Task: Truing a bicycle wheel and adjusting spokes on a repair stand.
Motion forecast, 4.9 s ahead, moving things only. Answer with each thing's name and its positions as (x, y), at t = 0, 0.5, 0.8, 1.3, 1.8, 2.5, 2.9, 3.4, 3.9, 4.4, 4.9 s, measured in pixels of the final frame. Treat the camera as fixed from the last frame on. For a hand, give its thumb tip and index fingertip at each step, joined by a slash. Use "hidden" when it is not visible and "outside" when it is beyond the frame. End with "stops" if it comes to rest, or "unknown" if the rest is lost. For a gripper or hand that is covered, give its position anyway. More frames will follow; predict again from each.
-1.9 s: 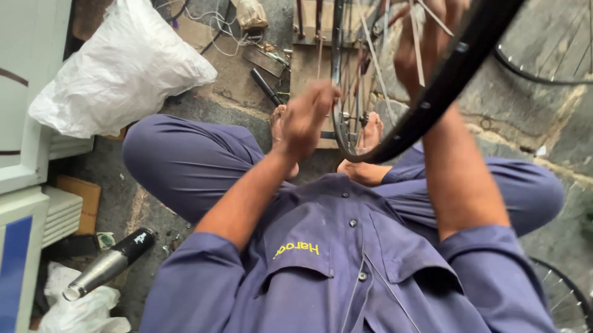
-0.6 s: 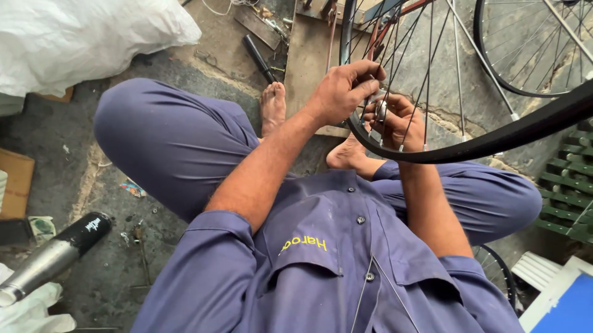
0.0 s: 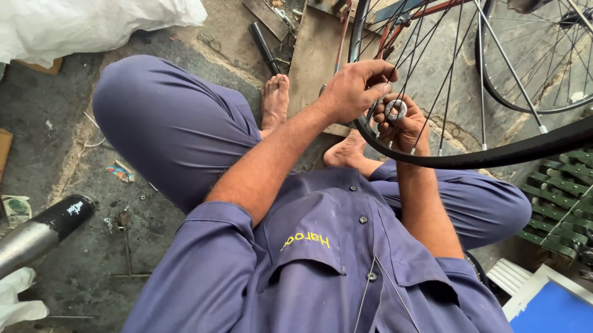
black spoked bicycle wheel: (454, 60) (452, 64) (452, 67) (452, 69) (473, 27) (498, 2) (493, 6) (490, 26) (452, 64) outside outside
round silver spoke wrench: (396, 110) (393, 112) (376, 113) (370, 113) (383, 122) (409, 141) (388, 115) (398, 138) (367, 112) (375, 120) (396, 132)
left hand: (386, 85)/(393, 79) (386, 85)/(391, 77) (387, 86)/(393, 78) (385, 87)/(389, 79) (381, 113)/(370, 97) (405, 140)/(426, 133) (397, 124)/(382, 105) (400, 140)/(414, 136) (373, 119)/(372, 106) (383, 124)/(374, 119) (396, 131)/(405, 127)
right hand: (393, 108)/(389, 98) (392, 114)/(389, 98) (383, 111)/(383, 99) (374, 119)/(376, 103) (370, 144)/(376, 138) (400, 161)/(406, 150) (377, 143)/(380, 141) (399, 159)/(406, 152) (402, 155)/(408, 150) (367, 146)/(385, 133) (395, 153)/(401, 142)

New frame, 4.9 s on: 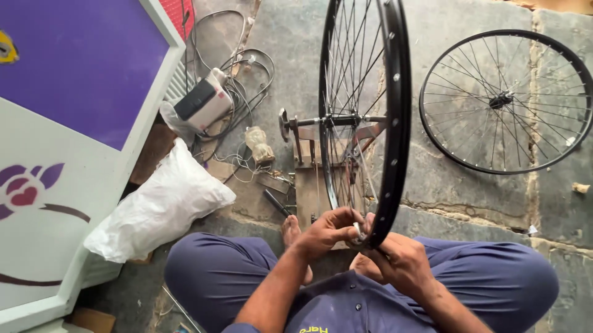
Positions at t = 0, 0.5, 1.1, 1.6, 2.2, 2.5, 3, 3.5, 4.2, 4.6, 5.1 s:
black spoked bicycle wheel: (357, 118) (357, 124) (358, 122) (359, 128) (368, 176) (370, 178) (374, 163) (376, 150) (364, 175) (370, 177) (373, 152)
round silver spoke wrench: (358, 232) (355, 237) (360, 236) (358, 234) (339, 219) (348, 225) (351, 226) (352, 221) (328, 206) (344, 222) (354, 228)
left hand: (354, 231)/(365, 226) (347, 231)/(360, 223) (350, 234)/(363, 224) (359, 237)/(367, 231) (343, 218)/(344, 210) (360, 227)/(347, 217) (353, 224)/(341, 214) (356, 220)/(346, 212) (334, 209)/(335, 198) (349, 225)/(339, 214) (357, 230)/(340, 220)
right hand: (364, 249)/(364, 238) (363, 254)/(363, 245) (369, 253)/(367, 244) (368, 252)/(366, 245) (362, 248)/(363, 245) (363, 249)/(364, 247) (358, 253)/(363, 253) (357, 250)/(361, 249) (359, 247)/(359, 244) (360, 248)/(362, 243) (356, 252)/(354, 247)

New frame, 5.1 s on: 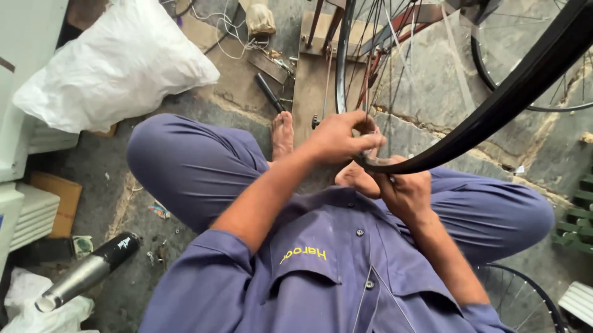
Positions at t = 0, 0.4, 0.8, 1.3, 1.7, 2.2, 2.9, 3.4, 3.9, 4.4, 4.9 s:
black spoked bicycle wheel: (435, 46) (437, 0) outside outside (434, 40) (427, 10) outside outside outside (417, 71) (397, 85)
round silver spoke wrench: (373, 141) (366, 138) (365, 135) (373, 138) (377, 127) (370, 128) (363, 126) (363, 129) (362, 134) (359, 105) (386, 101)
left hand: (377, 144)/(358, 128) (379, 133)/(361, 121) (384, 144)/(367, 130) (379, 145)/(375, 135) (362, 105)/(361, 95) (368, 111)/(365, 101) (367, 124)/(356, 113) (371, 129)/(356, 122) (363, 141)/(370, 132) (428, 164)/(417, 116) (341, 163)/(344, 144)
right hand: (372, 168)/(371, 163) (370, 173)/(373, 158) (367, 162)/(377, 140) (393, 143)/(387, 133) (373, 135)/(370, 120) (367, 134)/(365, 118) (363, 152)/(372, 136) (362, 154)/(371, 133) (381, 147)/(377, 139) (353, 113)/(357, 97) (377, 108)/(393, 92)

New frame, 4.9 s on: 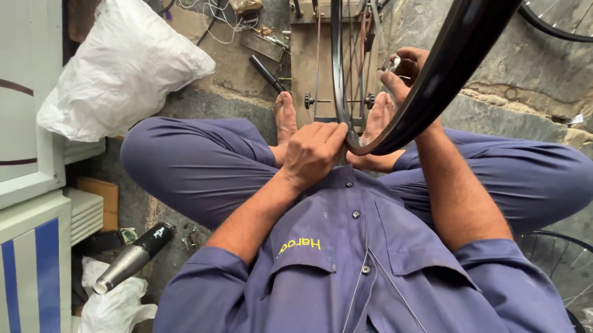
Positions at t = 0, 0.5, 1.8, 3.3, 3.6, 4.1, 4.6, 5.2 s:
black spoked bicycle wheel: (398, 46) (406, 45) (396, 9) (420, 14) (421, 7) outside (422, 12) (415, 43)
round silver spoke wrench: (394, 65) (374, 88) (357, 135) (359, 122) (373, 129) (376, 108) (373, 123) (364, 111)
left hand: (343, 145)/(343, 125) (333, 81)/(337, 80) (346, 141)/(373, 121) (381, 129)/(377, 121) (380, 130)/(378, 113) (386, 104)/(368, 91) (379, 126)/(386, 116) (364, 116)/(375, 100)
right hand: (384, 74)/(401, 52) (374, 99)/(379, 76) (364, 152)/(371, 147) (368, 148)/(370, 146) (384, 150)/(384, 145) (377, 147)/(377, 141) (387, 149)/(386, 144) (387, 147)/(390, 140)

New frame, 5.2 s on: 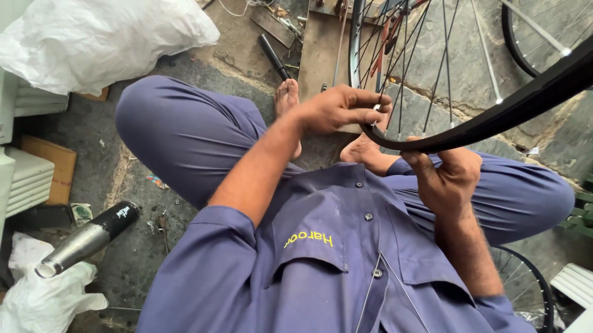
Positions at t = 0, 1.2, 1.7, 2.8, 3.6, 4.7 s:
black spoked bicycle wheel: (445, 51) (464, 26) (453, 49) outside outside (417, 59)
round silver spoke wrench: (376, 110) (395, 129) (366, 81) (387, 120) (360, 105) (403, 86)
left hand: (377, 114)/(387, 101) (400, 133)/(405, 117) (373, 101)/(383, 90) (379, 125)/(392, 113) (376, 109)/(362, 104) (347, 145)/(352, 125)
right hand: (406, 145)/(408, 139) (401, 155)/(399, 147) (386, 148)/(388, 140) (387, 146)/(389, 136) (379, 127)/(378, 122) (405, 86)/(407, 72)

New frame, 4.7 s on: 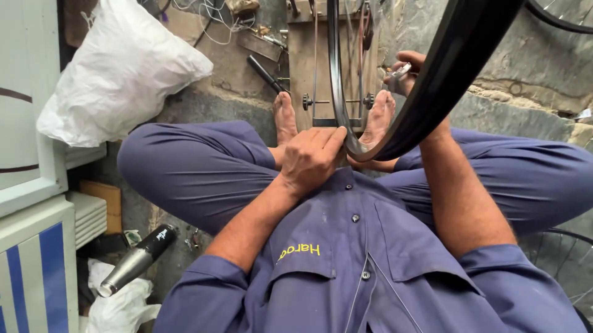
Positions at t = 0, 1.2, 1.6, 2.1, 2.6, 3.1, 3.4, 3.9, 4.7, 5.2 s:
black spoked bicycle wheel: (398, 46) outside outside outside (432, 19) (428, 21) (427, 28) (418, 36) (412, 2) outside
round silver spoke wrench: (400, 72) hidden (348, 78) (355, 88) (362, 98) (351, 84) (360, 89) (348, 96) (371, 124) (368, 115)
left hand: (343, 147)/(343, 127) (375, 74)/(361, 36) (372, 75)/(356, 50) (371, 97)/(374, 87) (374, 100)/(364, 92) (358, 86)/(353, 74) (360, 92)/(360, 79) (366, 99)/(369, 93) (363, 123)/(382, 110) (376, 115)/(369, 104)
right hand: (402, 72)/(402, 56) (384, 101)/(379, 90) (376, 107)/(372, 94) (358, 154)/(368, 126) (363, 132)/(368, 125) (373, 140)/(373, 129) (375, 142)/(373, 131) (382, 147)/(386, 134) (385, 147)/(385, 137) (376, 150)/(375, 140)

